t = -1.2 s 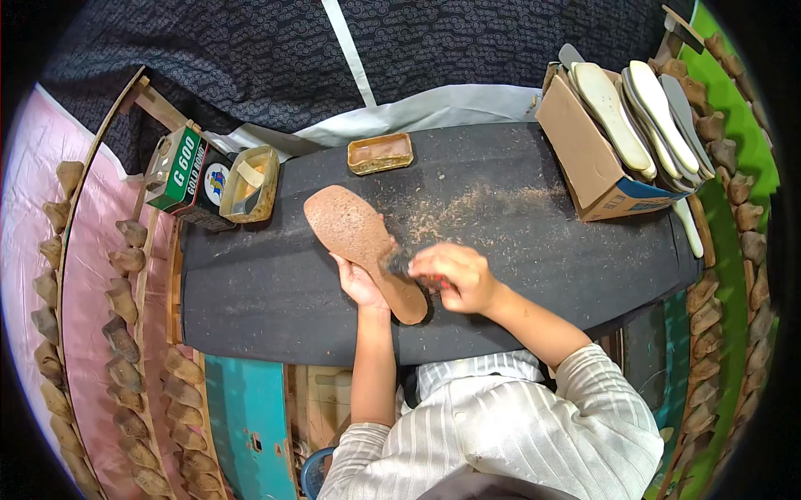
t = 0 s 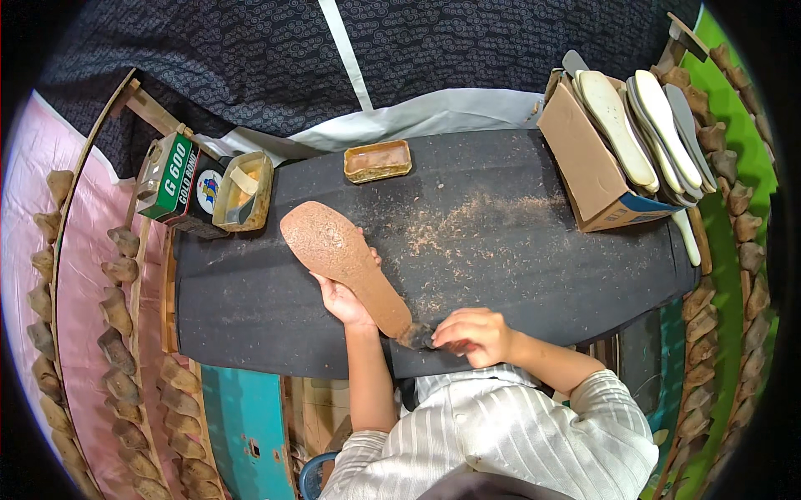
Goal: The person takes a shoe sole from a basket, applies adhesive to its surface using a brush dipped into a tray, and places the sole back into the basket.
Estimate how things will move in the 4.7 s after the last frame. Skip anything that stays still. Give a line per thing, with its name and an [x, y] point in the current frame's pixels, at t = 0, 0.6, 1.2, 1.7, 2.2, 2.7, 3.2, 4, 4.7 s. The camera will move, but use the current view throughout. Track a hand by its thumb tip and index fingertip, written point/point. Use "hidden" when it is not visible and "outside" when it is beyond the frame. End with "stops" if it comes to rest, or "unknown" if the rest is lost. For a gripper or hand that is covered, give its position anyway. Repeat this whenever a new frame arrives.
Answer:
tan shoe sole: [347, 266] [356, 263] [359, 263] [367, 259] [404, 280] [432, 393] outside outside [346, 485]
dark glue brush with red handle: [433, 339] [392, 147] [403, 158] [402, 163] [402, 163] [402, 163] [402, 163] hidden hidden
left hand: [311, 269]/[335, 233] [318, 265]/[348, 230] [321, 264]/[352, 230] [328, 260]/[359, 226] [388, 297]/[377, 269] [440, 413]/[402, 396] outside outside outside/[366, 499]
right hand: [462, 338]/[442, 337] [416, 145]/[403, 137] [410, 164]/[415, 148] [432, 264]/[431, 247] [449, 320]/[442, 301] [482, 407]/[473, 393] [439, 495]/[431, 488] outside [336, 480]/[336, 476]

